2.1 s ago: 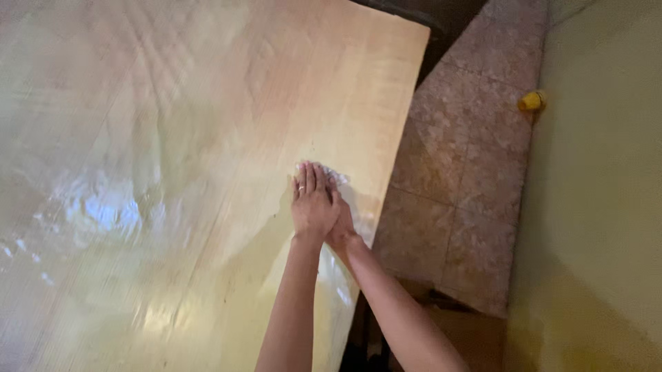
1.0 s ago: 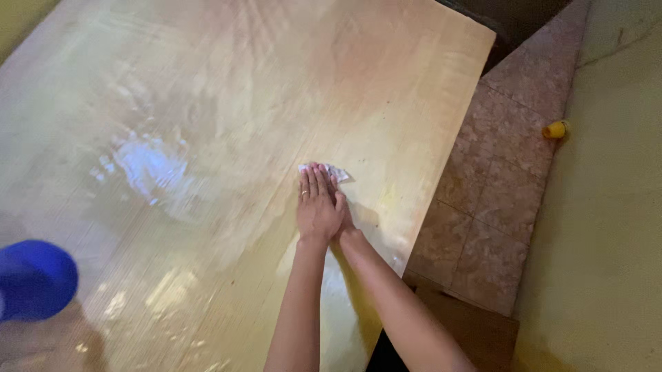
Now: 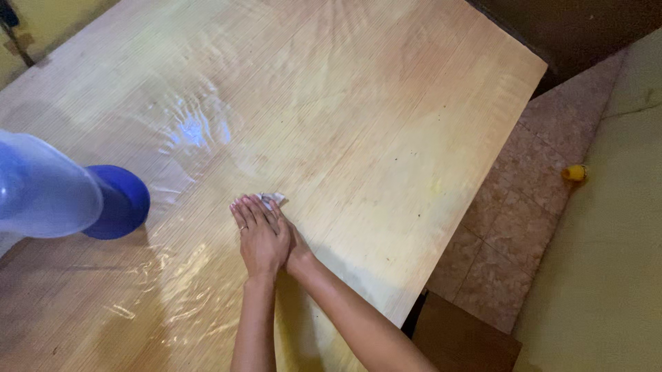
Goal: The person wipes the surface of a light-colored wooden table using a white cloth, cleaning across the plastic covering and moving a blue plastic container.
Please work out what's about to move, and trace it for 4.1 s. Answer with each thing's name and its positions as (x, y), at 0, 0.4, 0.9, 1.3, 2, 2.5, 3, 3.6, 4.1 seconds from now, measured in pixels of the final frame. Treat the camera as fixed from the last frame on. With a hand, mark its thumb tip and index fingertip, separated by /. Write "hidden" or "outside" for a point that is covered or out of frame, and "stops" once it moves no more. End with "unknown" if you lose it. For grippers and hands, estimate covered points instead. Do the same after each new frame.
small white cloth: (265, 202) (286, 164) (349, 103) (377, 93) (293, 140) (210, 206) (198, 194) (299, 101) (352, 106)
left hand: (280, 215)/(246, 199) (301, 174)/(269, 159) (361, 107)/(336, 95) (386, 93)/(365, 78) (299, 147)/(277, 136) (223, 215)/(191, 204) (210, 204)/(176, 194) (309, 104)/(283, 98) (361, 112)/(339, 101)
right hand: (250, 241)/(243, 212) (271, 201)/(266, 173) (332, 137)/(331, 111) (355, 127)/(356, 103) unknown

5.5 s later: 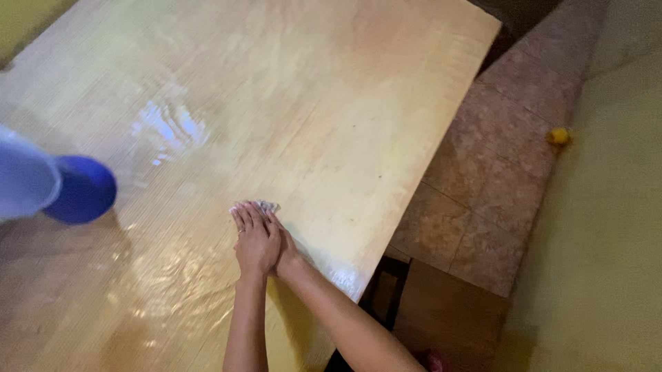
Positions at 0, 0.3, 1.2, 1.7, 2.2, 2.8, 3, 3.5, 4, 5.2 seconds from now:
small white cloth: (261, 209) (336, 178) (408, 141) (405, 154) (387, 176) (374, 179) (381, 162) (400, 129) (391, 141) (357, 187)
left hand: (272, 217)/(247, 202) (343, 193)/(324, 170) (417, 153)/(405, 126) (410, 172)/(396, 144) (392, 196)/(376, 167) (379, 198)/(364, 171) (386, 180)/(371, 152) (405, 142)/(392, 117) (395, 157)/(383, 131) (360, 203)/(345, 177)
right hand: (242, 249)/(232, 216) (309, 209)/(311, 177) (380, 178)/(386, 152) (380, 182)/(389, 151) (361, 208)/(371, 174) (345, 209)/(358, 176) (352, 190)/(365, 157) (372, 161)/(379, 132) (365, 177)/(373, 141) (328, 216)/(337, 180)

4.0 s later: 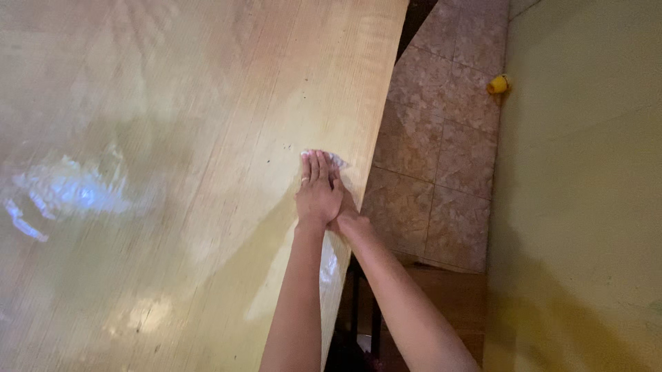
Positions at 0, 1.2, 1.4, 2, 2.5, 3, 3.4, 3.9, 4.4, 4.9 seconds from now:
small white cloth: (328, 160) (299, 225) (296, 201) (296, 147) (279, 171) (257, 228) (210, 297) (204, 312) (278, 260) (356, 251)
left hand: (336, 179)/(317, 151) (306, 243)/(283, 216) (303, 216)/(281, 190) (302, 161)/(279, 138) (286, 185)/(262, 162) (265, 243)/(240, 223) (222, 313)/(195, 295) (217, 324)/(186, 309) (290, 272)/(262, 252) (366, 272)/(341, 241)
right hand: (308, 207)/(307, 165) (273, 266)/(274, 224) (270, 242)/(273, 200) (273, 191)/(270, 150) (253, 215)/(253, 172) unknown

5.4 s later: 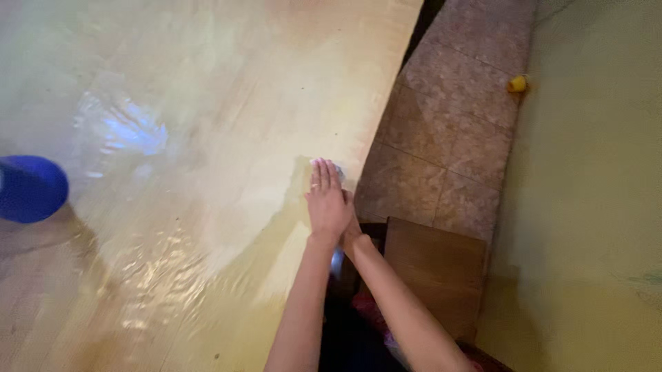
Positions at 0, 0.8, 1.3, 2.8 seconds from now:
small white cloth: (334, 170) (186, 224) (230, 232) (336, 181)
left hand: (344, 190)/(326, 161) (183, 226)/(160, 218) (265, 224)/(233, 215) (371, 205)/(334, 182)
right hand: (329, 196)/(323, 187) (179, 256)/(174, 237) (236, 243)/(229, 221) (329, 204)/(329, 187)

